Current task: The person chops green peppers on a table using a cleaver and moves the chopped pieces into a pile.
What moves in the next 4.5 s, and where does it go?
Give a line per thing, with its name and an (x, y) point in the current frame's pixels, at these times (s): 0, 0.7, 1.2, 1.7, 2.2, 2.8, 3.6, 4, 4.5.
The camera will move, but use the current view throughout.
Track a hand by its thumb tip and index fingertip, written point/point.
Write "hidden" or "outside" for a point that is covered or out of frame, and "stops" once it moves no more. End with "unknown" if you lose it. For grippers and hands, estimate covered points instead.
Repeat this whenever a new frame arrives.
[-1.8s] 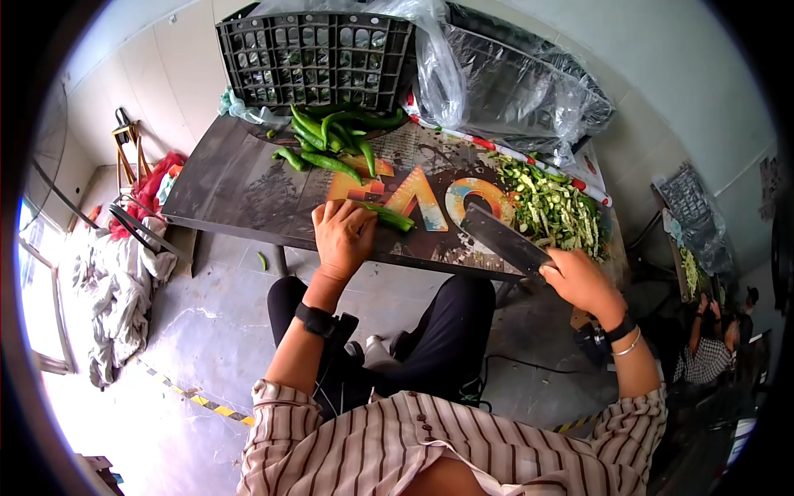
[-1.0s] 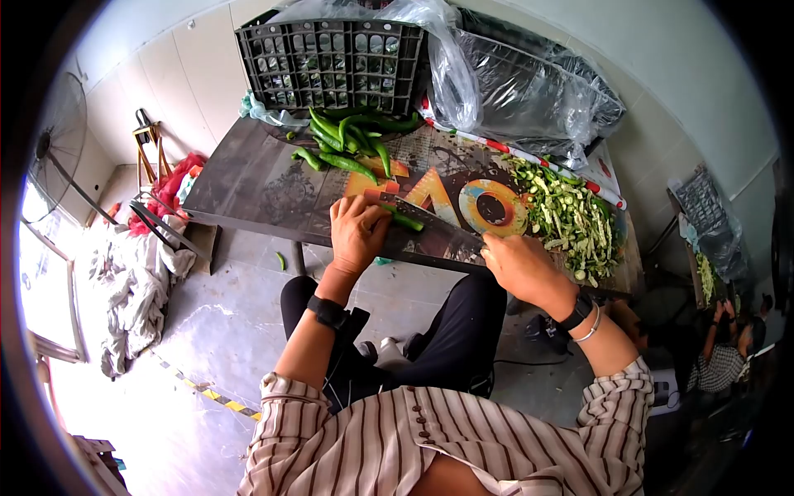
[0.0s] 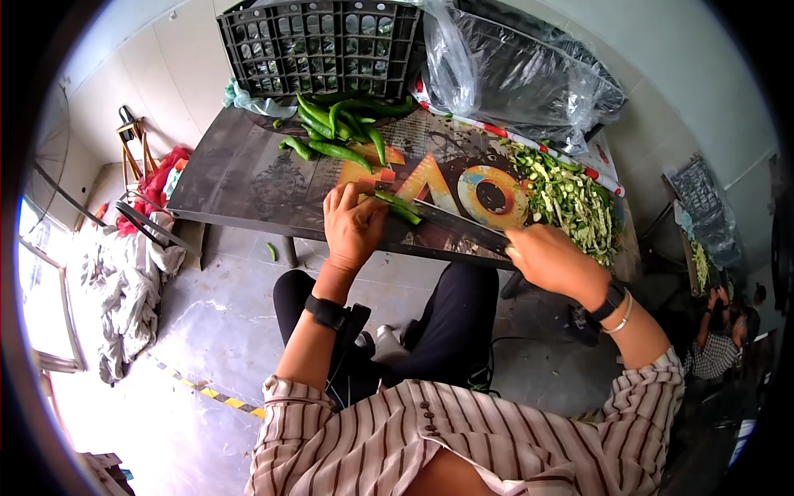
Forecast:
steel cleaver with red handle: (462, 228) (521, 230) (527, 233) (531, 231) (522, 229) (512, 227) (438, 213) (436, 212) (425, 183)
green pepper: (396, 206) (407, 211) (423, 185) (418, 208) (409, 201) (398, 211) (393, 214) (400, 215) (404, 215)
left hand: (382, 205)/(381, 201) (388, 211)/(407, 185) (419, 188)/(422, 178) (403, 212)/(419, 211) (409, 217)/(412, 202) (377, 217)/(381, 205) (373, 217)/(380, 201) (386, 212)/(392, 204) (395, 213)/(393, 209)
right hand: (510, 248)/(518, 245) (548, 271)/(554, 275) (548, 276)/(550, 284) (546, 273)/(546, 277) unknown

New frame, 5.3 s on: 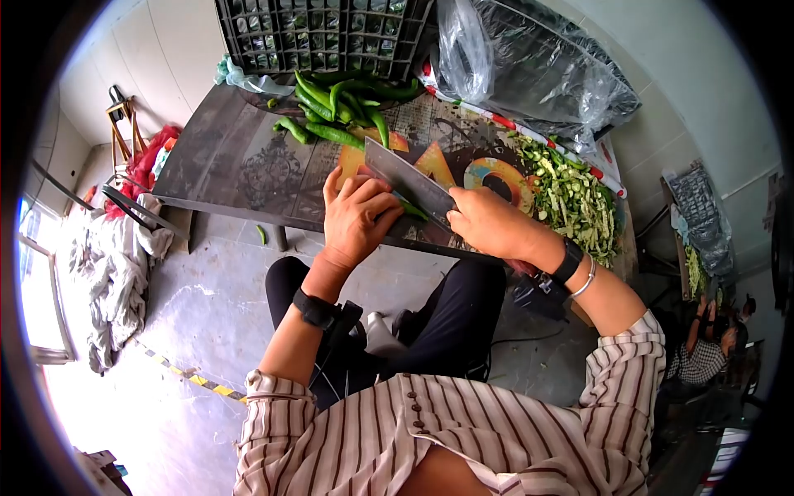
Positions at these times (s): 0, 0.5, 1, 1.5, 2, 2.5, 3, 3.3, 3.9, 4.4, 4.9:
steel cleaver with red handle: (409, 182) (410, 179) (411, 176) (403, 178) (394, 166) (406, 167) (393, 169) (396, 154) (399, 177) (391, 157) (390, 173)
right hand: (447, 210)/(455, 203) (449, 209)/(457, 204) (446, 204)/(460, 204) (444, 206)/(452, 198) (432, 200)/(441, 197) (443, 200)/(456, 200) (432, 198)/(446, 198) (429, 186)/(445, 188) (442, 208)/(449, 208) (432, 187)/(446, 188) (435, 209)/(444, 204)

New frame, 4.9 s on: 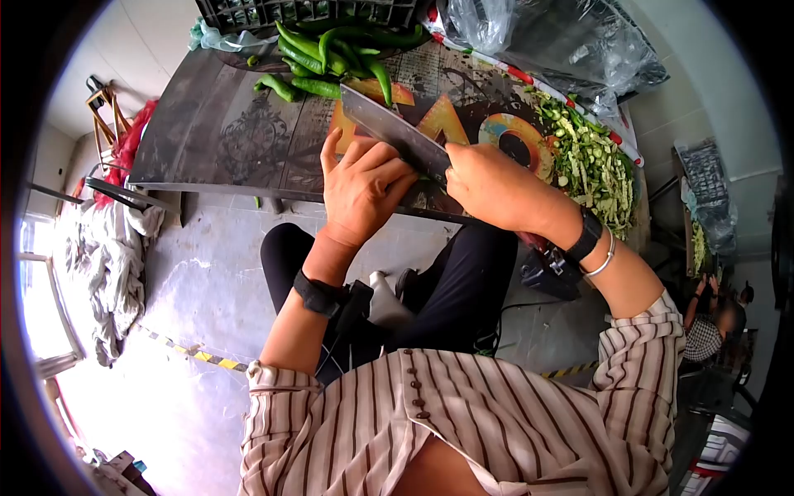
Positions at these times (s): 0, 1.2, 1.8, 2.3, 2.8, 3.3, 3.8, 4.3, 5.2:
steel cleaver with red handle: (395, 133) (373, 115) (389, 131) (389, 133) (387, 116) (385, 137) (386, 134) (376, 106) (378, 131)
green pepper: (419, 176) (415, 175) (412, 176) (391, 166) stops
left hand: (410, 171)/(406, 168) (403, 173)/(404, 166) (399, 173)/(404, 168) (373, 166)/(372, 159) (373, 167)/(373, 162) unknown
right hand: (449, 175)/(459, 169) (422, 158)/(426, 152) (438, 170)/(454, 168) (439, 164)/(452, 166) (429, 151)/(448, 156) (434, 170)/(453, 169) (435, 174)/(453, 172) (417, 146)/(433, 146) (426, 171)/(440, 172)

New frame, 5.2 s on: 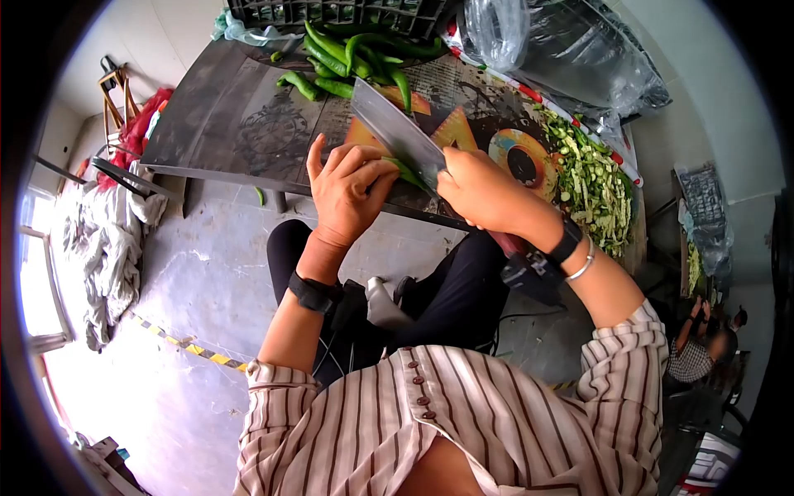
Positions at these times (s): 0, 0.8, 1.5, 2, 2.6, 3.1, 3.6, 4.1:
steel cleaver with red handle: (398, 135) (396, 132) (380, 115) (394, 133) (388, 135) (378, 119) (398, 124) (390, 138)
left hand: (390, 169)/(390, 165) (389, 170)/(390, 166) (390, 168)/(389, 163) (391, 168)/(390, 165) (372, 160)/(370, 153) (372, 159)/(370, 155) (371, 160)/(372, 154) (378, 170)/(374, 154)
right hand: (441, 177)/(453, 179) (441, 176)/(451, 176) (415, 152)/(433, 148) (433, 173)/(452, 177) (434, 168)/(451, 175) (422, 155)/(434, 163) (437, 163)/(452, 170) (435, 170)/(452, 176)

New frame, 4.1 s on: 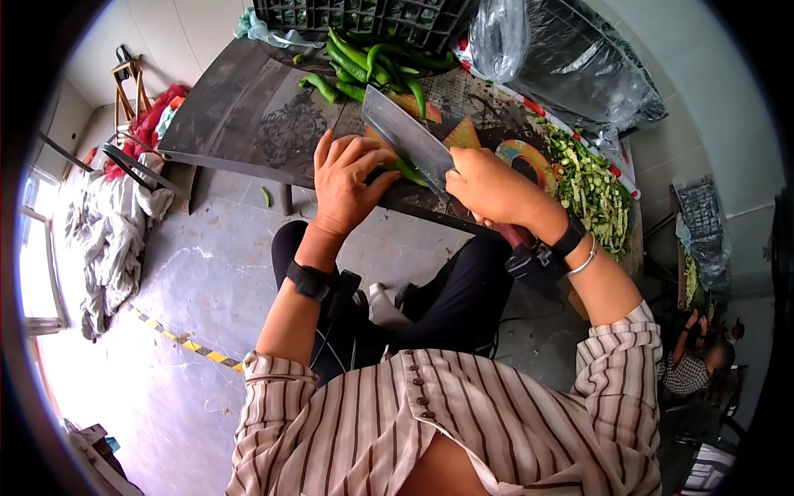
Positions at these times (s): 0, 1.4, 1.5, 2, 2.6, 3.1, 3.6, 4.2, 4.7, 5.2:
steel cleaver with red handle: (407, 140) (403, 134) (402, 137) (392, 133) (404, 122) (395, 134) (395, 106) (389, 132) (384, 132) (388, 113)
right hand: (447, 171)/(461, 177) (441, 168)/(449, 171) (441, 169)/(449, 174) (428, 167)/(439, 172) (443, 161)/(448, 165) (433, 167)/(444, 171) (427, 152)/(429, 158) (428, 170)/(438, 173) (429, 169)/(437, 174) (422, 159)/(428, 167)

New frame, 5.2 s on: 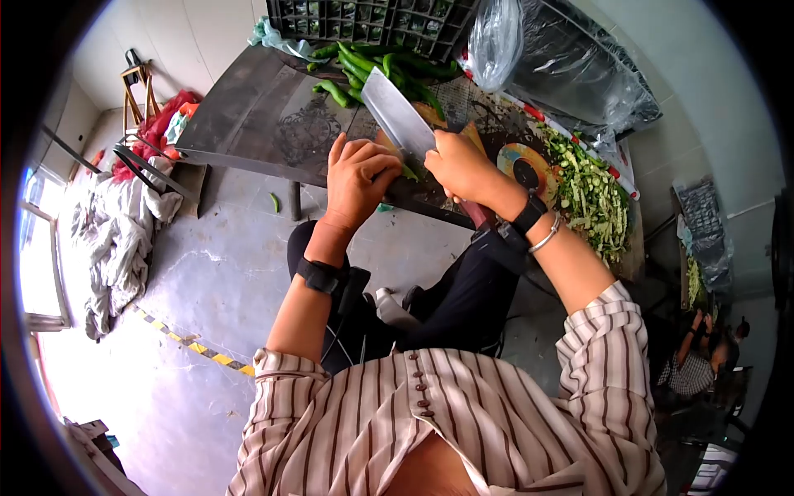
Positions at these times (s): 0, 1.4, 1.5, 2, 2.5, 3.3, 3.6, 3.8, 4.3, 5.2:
steel cleaver with red handle: (398, 117) (374, 115) (384, 111) (391, 126) (378, 134) (385, 111) (381, 128) (382, 128) (363, 114) (514, 223)
green pepper: (408, 172) (410, 176) (410, 177) (410, 179) (406, 178) (413, 177) (404, 176) (403, 178) (417, 174) (439, 169)
left hand: (395, 165)/(394, 161) (393, 169)/(395, 165) (395, 169)/(396, 163) (393, 168)/(393, 163) (393, 171)/(392, 164) (390, 171)/(392, 166) (390, 170)/(389, 163) (391, 170)/(389, 166) (392, 167)/(391, 165) (403, 170)/(405, 148)
right hand: (430, 160)/(435, 167) (410, 147)/(422, 150) (418, 143)/(429, 148) (428, 163)/(439, 167) (422, 169)/(432, 166) (420, 148)/(431, 148) (419, 162)/(432, 162) (421, 162)/(431, 161) (399, 148)/(407, 152) (518, 256)/(517, 263)

